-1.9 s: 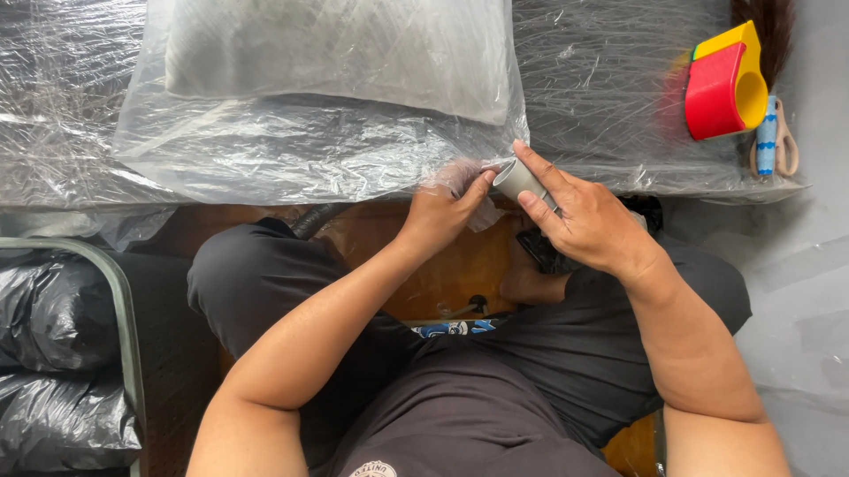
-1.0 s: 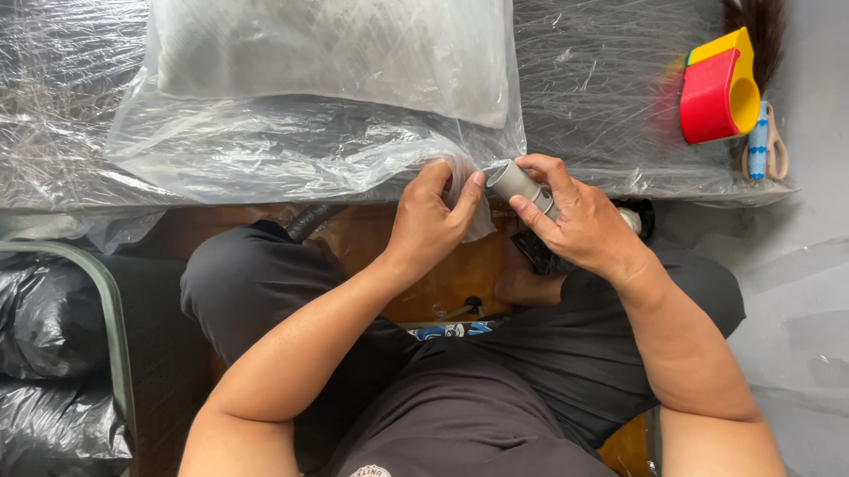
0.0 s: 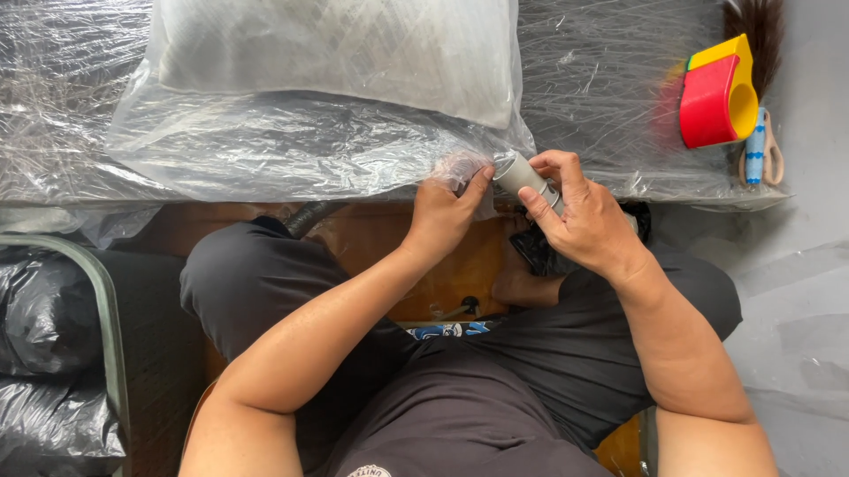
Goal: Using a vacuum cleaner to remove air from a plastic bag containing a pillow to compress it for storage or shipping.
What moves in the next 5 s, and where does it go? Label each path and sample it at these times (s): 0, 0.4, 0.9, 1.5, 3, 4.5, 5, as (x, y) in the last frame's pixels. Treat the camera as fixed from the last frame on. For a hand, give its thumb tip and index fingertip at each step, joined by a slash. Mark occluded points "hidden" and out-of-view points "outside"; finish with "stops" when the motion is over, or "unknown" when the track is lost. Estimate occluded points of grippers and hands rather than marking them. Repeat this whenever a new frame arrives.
grey vacuum hose nozzle: (528, 183) (532, 178) (536, 176) (551, 174) (527, 181) (538, 179) (539, 178)
left hand: (494, 173)/(487, 178) (502, 176)/(496, 182) (505, 171)/(500, 180) (506, 173)/(497, 179) (506, 180)/(499, 193) (505, 180)/(491, 182) (494, 178)/(498, 184)
right hand: (523, 194)/(536, 162) (526, 188)/(537, 147) (528, 186)/(532, 140) (555, 182)/(561, 130) (519, 191)/(517, 146) (525, 183)/(541, 161) (525, 182)/(544, 162)

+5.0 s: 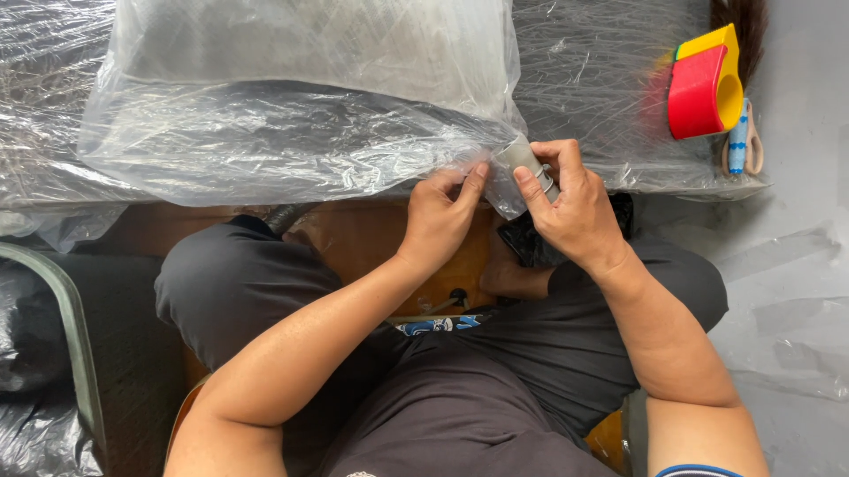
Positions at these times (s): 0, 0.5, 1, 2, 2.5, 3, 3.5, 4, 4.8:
grey vacuum hose nozzle: (531, 168) (529, 165) (529, 169) (525, 168) (522, 161) (519, 168) (511, 179) stops
left hand: (485, 169)/(488, 175) (495, 185)/(497, 187) (491, 169)/(495, 177) (489, 170)/(490, 163) (488, 174)/(492, 169) (496, 158)/(488, 173) (499, 144)/(484, 155) (513, 159)/(500, 190) (515, 164)/(497, 190)
right hand: (516, 173)/(534, 152) (517, 167)/(537, 149) (515, 171)/(531, 146) (511, 170)/(537, 132) (505, 164)/(533, 137) (502, 169)/(529, 157) (499, 184)/(522, 148) (496, 183)/(532, 137) (493, 179)/(511, 154)

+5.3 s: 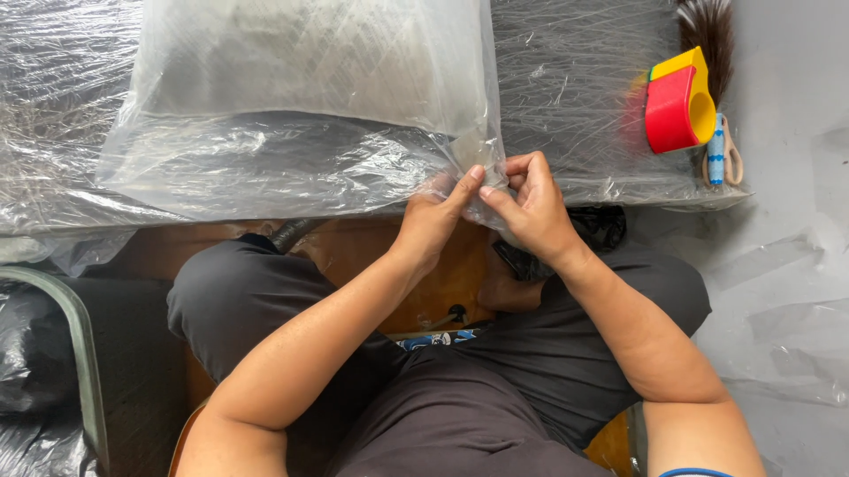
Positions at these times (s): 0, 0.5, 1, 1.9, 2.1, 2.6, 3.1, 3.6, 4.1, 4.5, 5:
grey vacuum hose nozzle: (494, 186) (500, 204) (494, 199) (486, 219) (492, 225) (481, 221) (473, 231) (478, 204) (479, 171) (470, 152) (459, 143)
clear plastic bag with white pillow: (313, 95) (315, 92) (318, 75) (322, 61) (331, 60) (330, 50) (328, 52) outside (337, 12) (320, 42) (303, 25)
left hand: (491, 165)/(483, 190) (496, 177)/(484, 178) (483, 162)/(479, 165) (489, 157)/(477, 158) (484, 161)/(492, 169) (486, 166)/(498, 189) (481, 178)/(477, 189) (463, 193)/(457, 207) (231, 312)/(241, 285) outside (273, 440)/(254, 453)
right hand: (485, 190)/(506, 174) (507, 167)/(510, 173) (512, 160)/(512, 162) (492, 163)/(493, 164) (484, 130)/(469, 154) (454, 154)/(466, 172) (435, 159)/(431, 167) (449, 105)/(465, 129) (452, 84)/(460, 85) (444, 65)/(454, 67) (432, 53)/(447, 64)

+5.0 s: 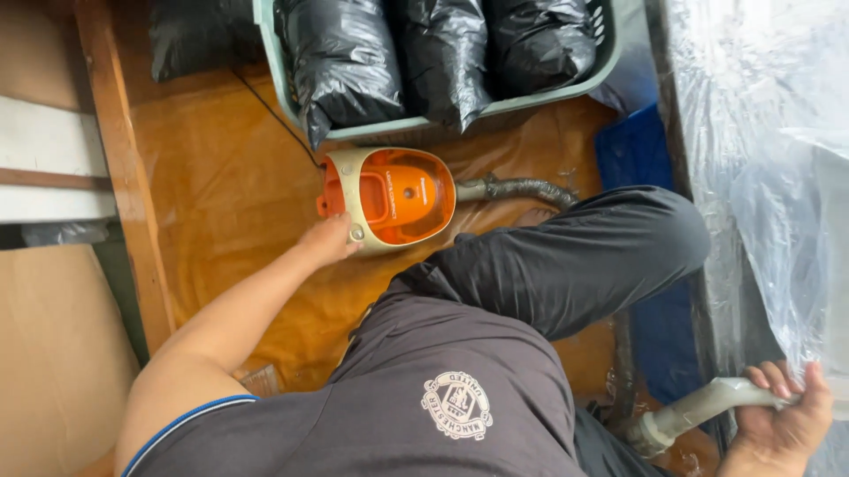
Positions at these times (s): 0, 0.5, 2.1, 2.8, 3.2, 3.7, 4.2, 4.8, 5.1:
grey vacuum hose nozzle: (714, 396) (718, 392) (707, 391) (710, 405) (698, 418) (686, 420) stops
clear plastic bag with white pillow: (803, 245) (843, 246) (755, 263) outside outside outside outside stops
left hand: (357, 244)/(342, 228) (352, 248)/(342, 238) (346, 242)/(328, 240) (785, 162)/(739, 128) outside/(775, 150) outside outside/(831, 137) outside/(822, 143) (848, 211)/(822, 144)
right hand: (817, 368)/(809, 382) (811, 360)/(809, 356) (805, 355)/(800, 381) (787, 368)/(783, 388) (767, 374)/(762, 396) (736, 377)/(738, 387) (725, 380)/(727, 389) stops

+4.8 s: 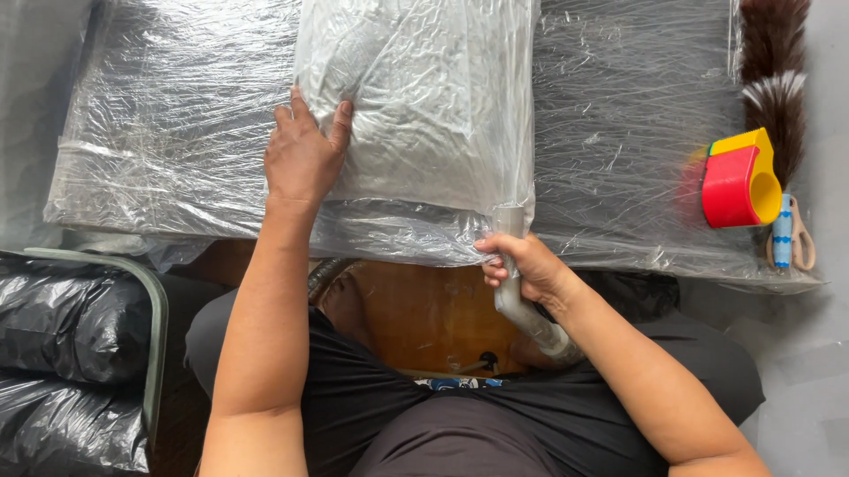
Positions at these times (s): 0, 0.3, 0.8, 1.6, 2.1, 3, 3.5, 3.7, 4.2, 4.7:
left hand: (348, 105)/(290, 91) (348, 105)/(292, 90) (353, 108)/(299, 98) (357, 111)/(304, 101) (358, 113)/(307, 103) (361, 117)/(310, 107) (363, 119)/(313, 109) stops

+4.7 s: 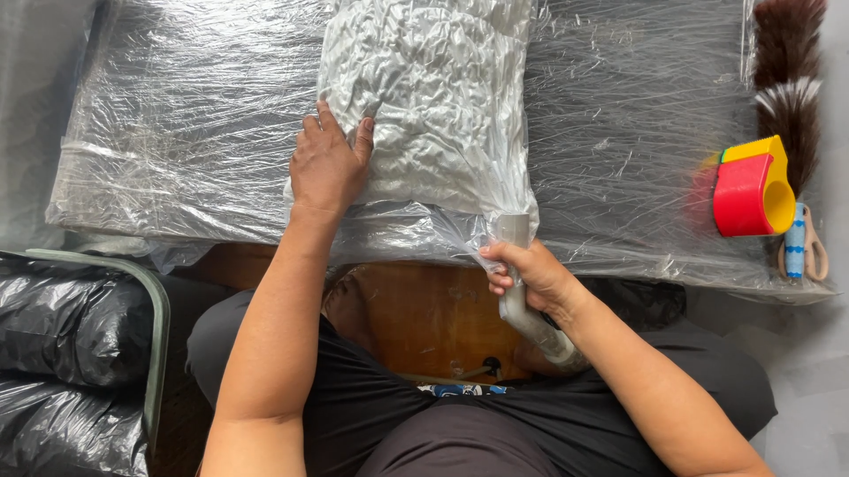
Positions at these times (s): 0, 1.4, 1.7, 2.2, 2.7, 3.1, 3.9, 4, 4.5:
clear plastic bag with white pillow: (424, 117) (425, 118) (425, 119) (426, 118) (426, 122) (427, 121) (420, 132) stops
left hand: (371, 120)/(321, 110) (375, 123)/(326, 112) (375, 123)/(327, 112) (377, 124)/(329, 113) (374, 120)/(324, 106) (375, 119)/(325, 106) (491, 156)/(480, 103) (488, 153)/(478, 101) (483, 152)/(475, 104)

